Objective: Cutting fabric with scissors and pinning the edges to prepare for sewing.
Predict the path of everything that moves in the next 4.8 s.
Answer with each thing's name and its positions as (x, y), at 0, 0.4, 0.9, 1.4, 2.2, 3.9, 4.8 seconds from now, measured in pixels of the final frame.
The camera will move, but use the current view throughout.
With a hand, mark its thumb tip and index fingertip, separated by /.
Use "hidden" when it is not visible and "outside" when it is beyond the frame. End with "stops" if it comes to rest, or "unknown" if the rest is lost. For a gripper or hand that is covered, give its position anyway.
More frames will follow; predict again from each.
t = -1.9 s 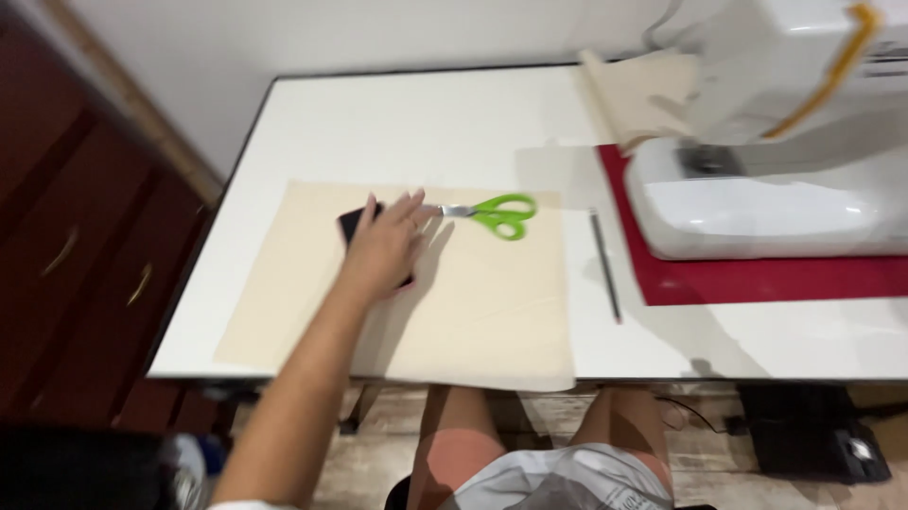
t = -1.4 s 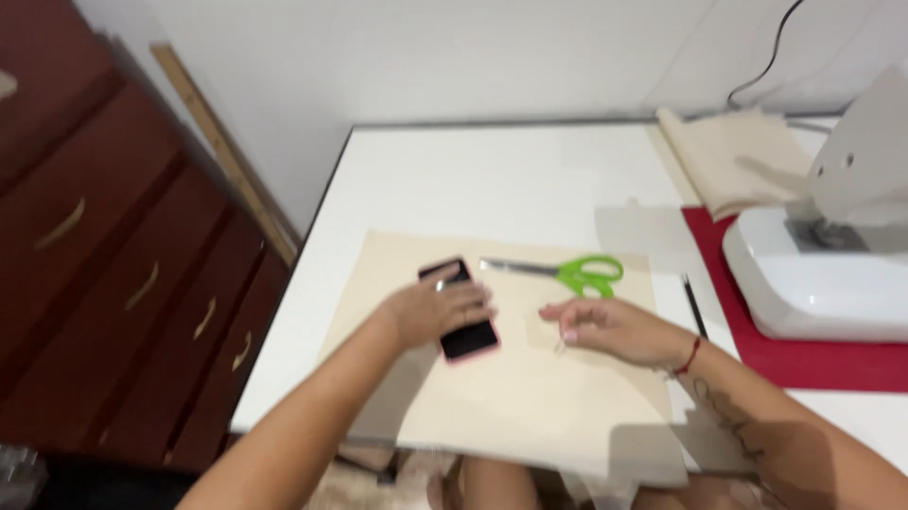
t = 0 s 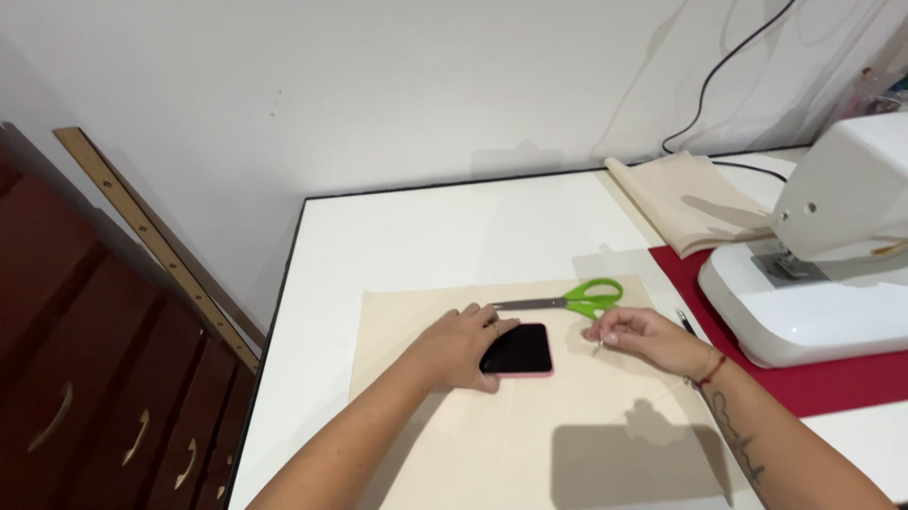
smartphone in pink case: (508, 350) (497, 332) (466, 333) (462, 332) (455, 341) stops
green-handled scissors: (565, 302) (565, 302) (565, 302) (548, 286) (594, 275) stops
flat cream fabric rectangle: (525, 397) (523, 376) (521, 373) (521, 373) (516, 372) (510, 378) (521, 374)
red-headed sewing pin: (597, 347) (587, 338) (572, 337) (560, 313) stops
pair of dark-headed sewing pins: (597, 348) (587, 340) (571, 340) stops
left hand: (493, 381)/(513, 322) (492, 364)/(495, 312) (462, 363)/(457, 314) (458, 363)/(451, 317) (412, 478)/(428, 429) outside/(390, 475) outside/(364, 508)
right hand: (602, 339)/(598, 340) (594, 334)/(589, 331) (575, 333)/(572, 327) (560, 311)/(545, 283) (611, 319)/(602, 296) unknown

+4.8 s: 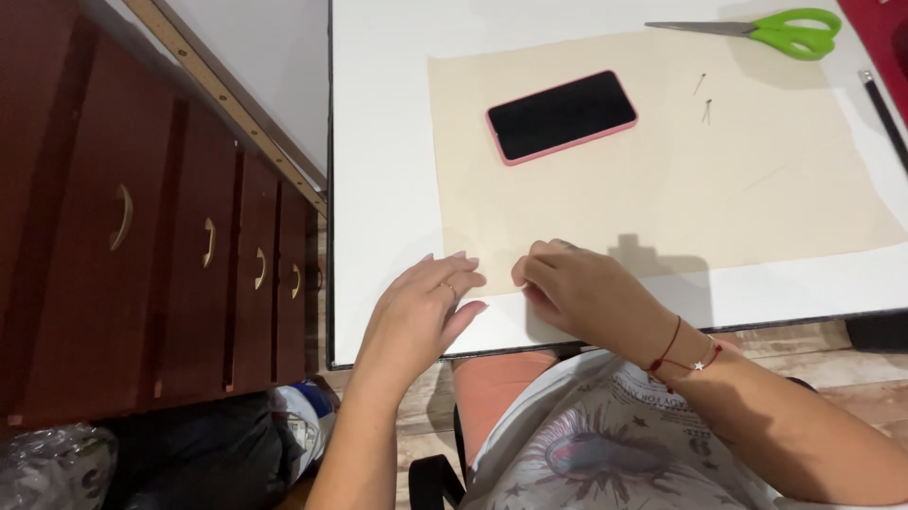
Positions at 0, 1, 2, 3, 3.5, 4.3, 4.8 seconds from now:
flat cream fabric rectangle: (645, 156) (634, 153) (613, 167) (612, 169) (619, 170) (636, 171) (640, 167)
left hand: (477, 308)/(479, 287) (460, 293)/(458, 295) (440, 297)/(443, 277) (512, 337)/(471, 284) (549, 356)/(488, 285) (580, 346)/(533, 278) (598, 350)/(550, 277)
right hand: (531, 296)/(540, 289) (499, 284)/(503, 284) (492, 281)/(506, 283) (515, 284)/(525, 282) (536, 280)/(536, 275) (562, 278)/(570, 275) (582, 274)/(591, 274)

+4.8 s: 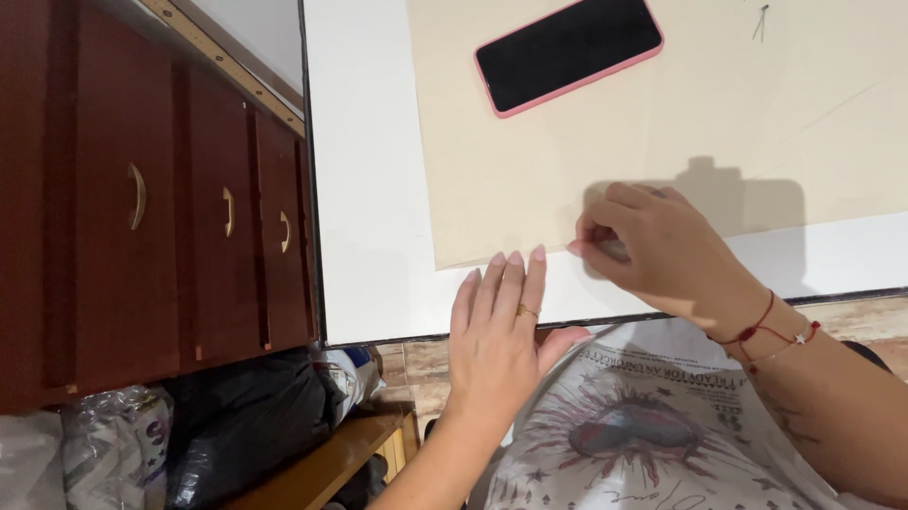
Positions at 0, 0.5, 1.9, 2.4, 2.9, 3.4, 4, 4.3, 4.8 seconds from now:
flat cream fabric rectangle: (660, 106) (666, 104) (680, 111) (678, 113) stops
left hand: (594, 332)/(539, 253) (616, 332)/(561, 251) (684, 326)/(631, 242) (713, 330)/(661, 240) (739, 332)/(690, 238) (771, 334)/(721, 237) (802, 326)/(749, 234) (800, 316)/(774, 230) (827, 324)/(803, 227)
right hand: (581, 244)/(592, 243) (606, 247)/(617, 244) (679, 237)/(681, 236) (700, 238)/(708, 232) (729, 232)/(740, 230) (763, 232)/(756, 230) (761, 228)/(767, 230) (787, 234)/(791, 232) (809, 234)/(814, 227)

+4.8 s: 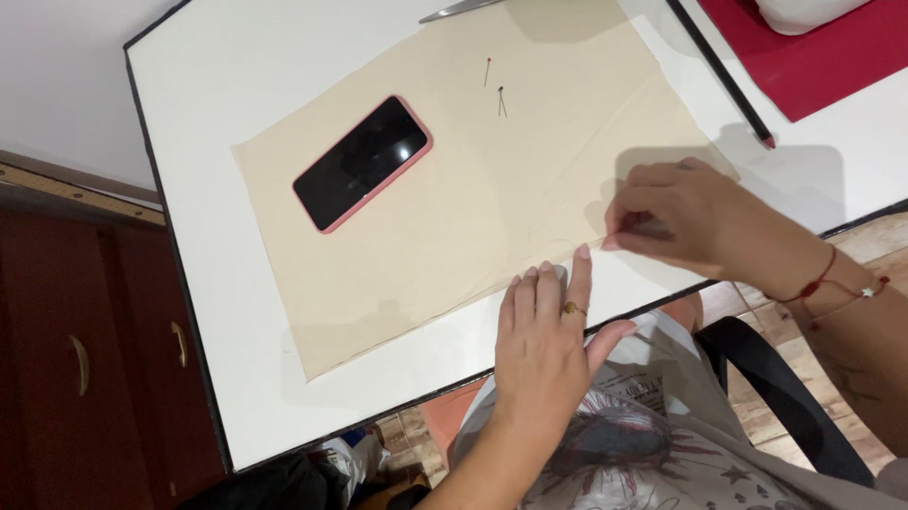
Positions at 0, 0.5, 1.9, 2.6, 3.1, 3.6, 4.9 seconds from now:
flat cream fabric rectangle: (468, 181) (470, 181) (474, 182) (478, 178) (479, 179) (478, 174) (436, 177)
left hand: (636, 325)/(580, 250) (666, 320)/(599, 239) (736, 301)/(657, 216) (751, 286)/(680, 201) (765, 277)/(697, 192) (782, 269)/(711, 182) (727, 327)/(690, 233)
right hand: (610, 245)/(621, 234) (628, 233)/(654, 219) (710, 199)/(710, 189) (709, 188)/(715, 182) (719, 189)/(730, 180) (725, 173)/(734, 170) (751, 208)/(736, 168)

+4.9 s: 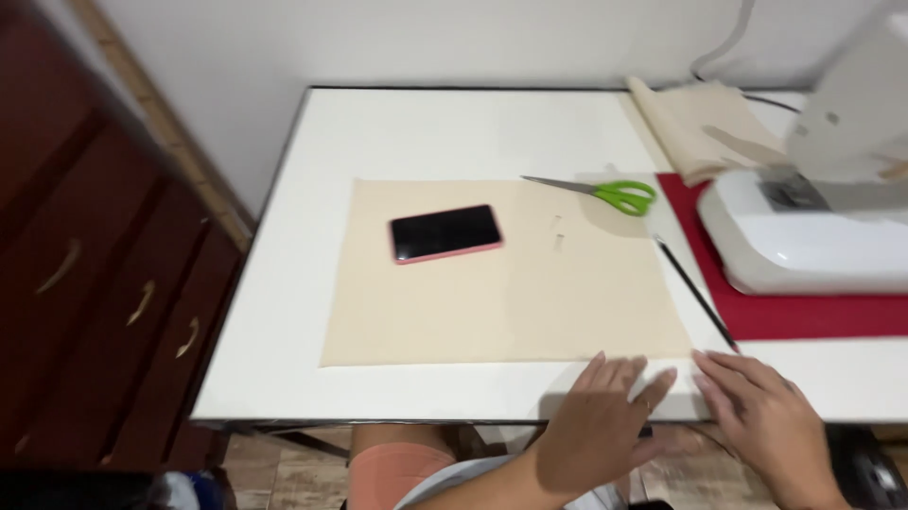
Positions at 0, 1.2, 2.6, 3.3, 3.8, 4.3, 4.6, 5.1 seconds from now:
flat cream fabric rectangle: (501, 266) (476, 270) (470, 265) (480, 259) (473, 259) (477, 259) (480, 265) (491, 265)
left hand: (679, 446)/(668, 371) (360, 395)/(359, 369) (330, 357)/(323, 357) (330, 349)/(326, 350) (331, 346)/(320, 353) (330, 369)/(338, 352) (358, 394)/(338, 348) (389, 416)/(365, 353)
right hand: (702, 385)/(698, 355) (397, 390)/(373, 366) (359, 365)/(359, 358) (360, 355)/(368, 353) (362, 349)/(371, 351) (361, 350)/(372, 351) (358, 353)/(371, 356) (374, 353)/(393, 361)

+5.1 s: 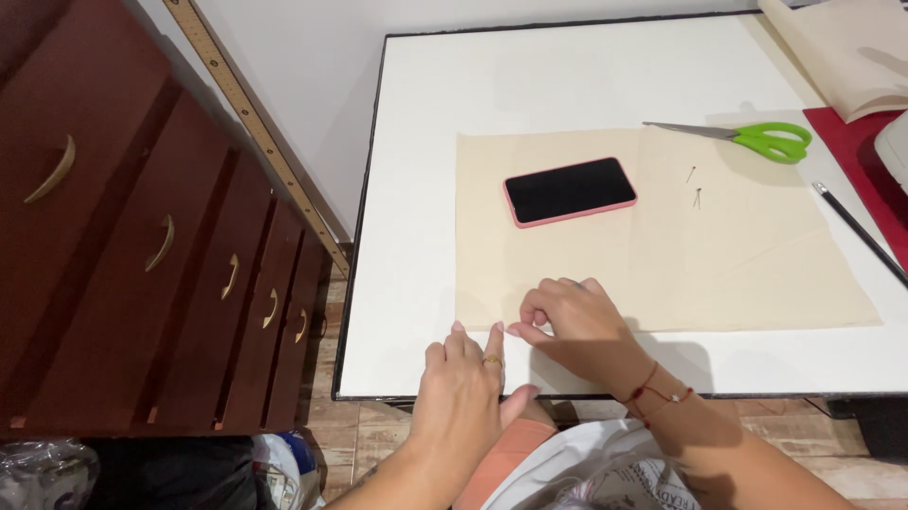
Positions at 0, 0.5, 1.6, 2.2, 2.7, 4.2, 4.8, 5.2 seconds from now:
red-headed sewing pin: (691, 173) (691, 173) (691, 173) (688, 181) (635, 216) (527, 323) (523, 325) (517, 324)
left hand: (532, 390)/(497, 325) (540, 411)/(517, 325) (550, 426)/(540, 323) (551, 427)/(545, 327) (550, 422)/(546, 324) (558, 413)/(496, 328) (541, 397)/(493, 326) (546, 403)/(495, 323)
right hand: (513, 326)/(533, 333) (533, 327)/(552, 334) (644, 238)/(641, 239) (694, 180)/(697, 179) (650, 203)/(640, 194) (551, 328)/(541, 329) (549, 328)/(542, 332) (547, 320)/(541, 334)

